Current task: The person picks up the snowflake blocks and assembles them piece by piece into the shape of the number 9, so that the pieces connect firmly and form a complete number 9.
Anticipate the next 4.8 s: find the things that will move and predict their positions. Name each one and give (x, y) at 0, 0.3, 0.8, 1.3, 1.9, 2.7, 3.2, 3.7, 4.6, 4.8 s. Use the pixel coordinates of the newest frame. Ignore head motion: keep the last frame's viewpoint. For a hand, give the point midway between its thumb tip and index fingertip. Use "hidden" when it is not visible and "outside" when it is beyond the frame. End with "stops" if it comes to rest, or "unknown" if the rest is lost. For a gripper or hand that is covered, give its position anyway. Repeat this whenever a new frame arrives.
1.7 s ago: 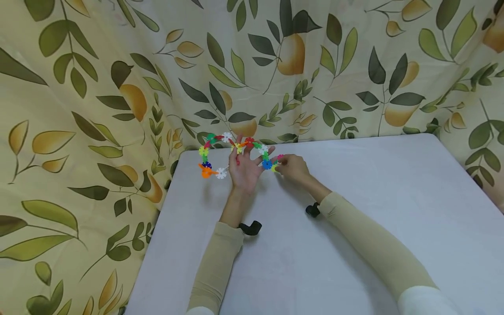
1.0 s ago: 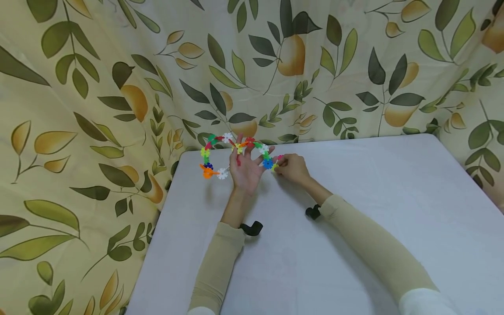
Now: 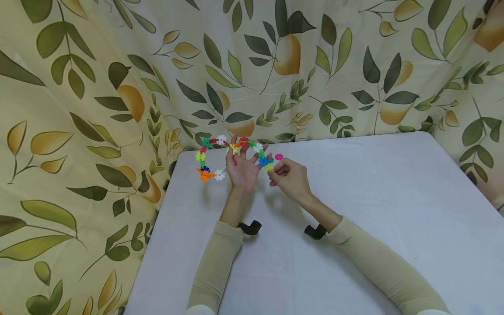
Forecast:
pink snowflake block: (279, 157) (279, 157) (279, 157) (279, 157) (279, 157) (281, 163) (272, 175) stops
left hand: (243, 141) (245, 142) (249, 145) (248, 143) (245, 143) (249, 139) (251, 144) (248, 143) (250, 143) (253, 144)
right hand: (279, 172) (280, 172) (280, 172) (278, 175) (286, 158) (289, 165) (281, 174) stops

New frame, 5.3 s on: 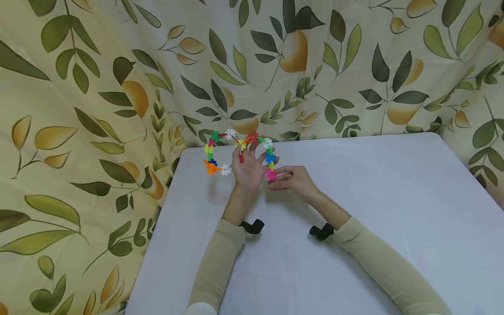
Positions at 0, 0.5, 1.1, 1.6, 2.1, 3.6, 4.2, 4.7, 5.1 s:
multicolored snowflake block assembly: (242, 144) (235, 142) (232, 143) (232, 142) (228, 142) (240, 141) stops
yellow snowflake block: (272, 166) (265, 163) (263, 162) (266, 159) (263, 158) (274, 161) stops
pink snowflake block: (272, 176) (266, 170) (264, 170) (268, 166) (265, 165) (275, 166) (273, 167) (274, 166) (276, 164)
green snowflake block: hidden (274, 158) (274, 166) (267, 173) (266, 173) (277, 173) (273, 175) (275, 173) (279, 170)
left hand: (255, 139) (247, 139) (246, 139) (244, 139) (243, 140) (258, 140) stops
right hand: (280, 178) (283, 159) (284, 169) (276, 178) (274, 179) (283, 176) (281, 179) (282, 179) (285, 176)

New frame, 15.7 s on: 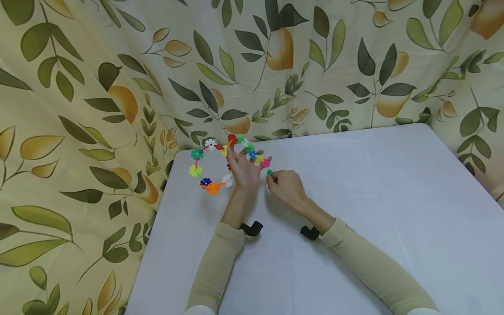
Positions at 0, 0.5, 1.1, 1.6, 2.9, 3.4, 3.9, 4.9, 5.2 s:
multicolored snowflake block assembly: (224, 151) (230, 150) (230, 152) (233, 153) (236, 155) (235, 154) (232, 148) (233, 148) (242, 147)
yellow snowflake block: (259, 159) (262, 160) (263, 160) (263, 161) (263, 162) (263, 163) (261, 163) (260, 174) (260, 178)
pink snowflake block: (265, 163) (269, 165) (269, 164) (270, 164) (270, 166) (270, 166) (265, 169) (261, 180) (259, 184)
green snowflake block: (269, 173) (271, 172) (273, 169) (273, 169) (273, 169) (273, 170) (269, 174) (260, 187) (255, 190)
left hand: (240, 145) (244, 145) (243, 145) (245, 148) (249, 148) (248, 147) (246, 142) (258, 147) (265, 149)
right hand: (280, 183) (281, 182) (282, 177) (283, 177) (282, 177) (284, 179) (277, 183) (270, 191) (278, 186)

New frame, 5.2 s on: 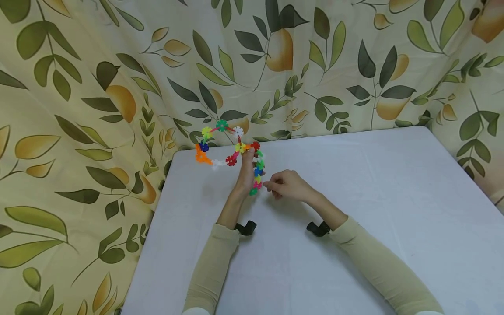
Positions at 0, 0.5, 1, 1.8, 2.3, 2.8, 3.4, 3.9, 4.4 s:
multicolored snowflake block assembly: (241, 148) (260, 151) (278, 159) (298, 177) (302, 177) (302, 176) (297, 174) (296, 176) (298, 180)
yellow snowflake block: (258, 179) (263, 187) hidden hidden (276, 207) (280, 205) (280, 206) (277, 208) (276, 209)
pink snowflake block: (257, 186) (260, 192) hidden hidden (270, 209) (274, 206) (275, 208) (270, 209) (269, 209)
green snowflake block: (254, 192) (255, 197) hidden hidden (263, 208) (267, 205) (269, 208) (263, 209) (263, 208)
left hand: (264, 150) (279, 157) (297, 166) (312, 190) (308, 189) (301, 166) (294, 163) (291, 160) (287, 155)
right hand: (276, 188) (290, 166) (306, 135) (309, 135) (314, 134) (318, 131) (318, 132) (314, 133) (313, 136)

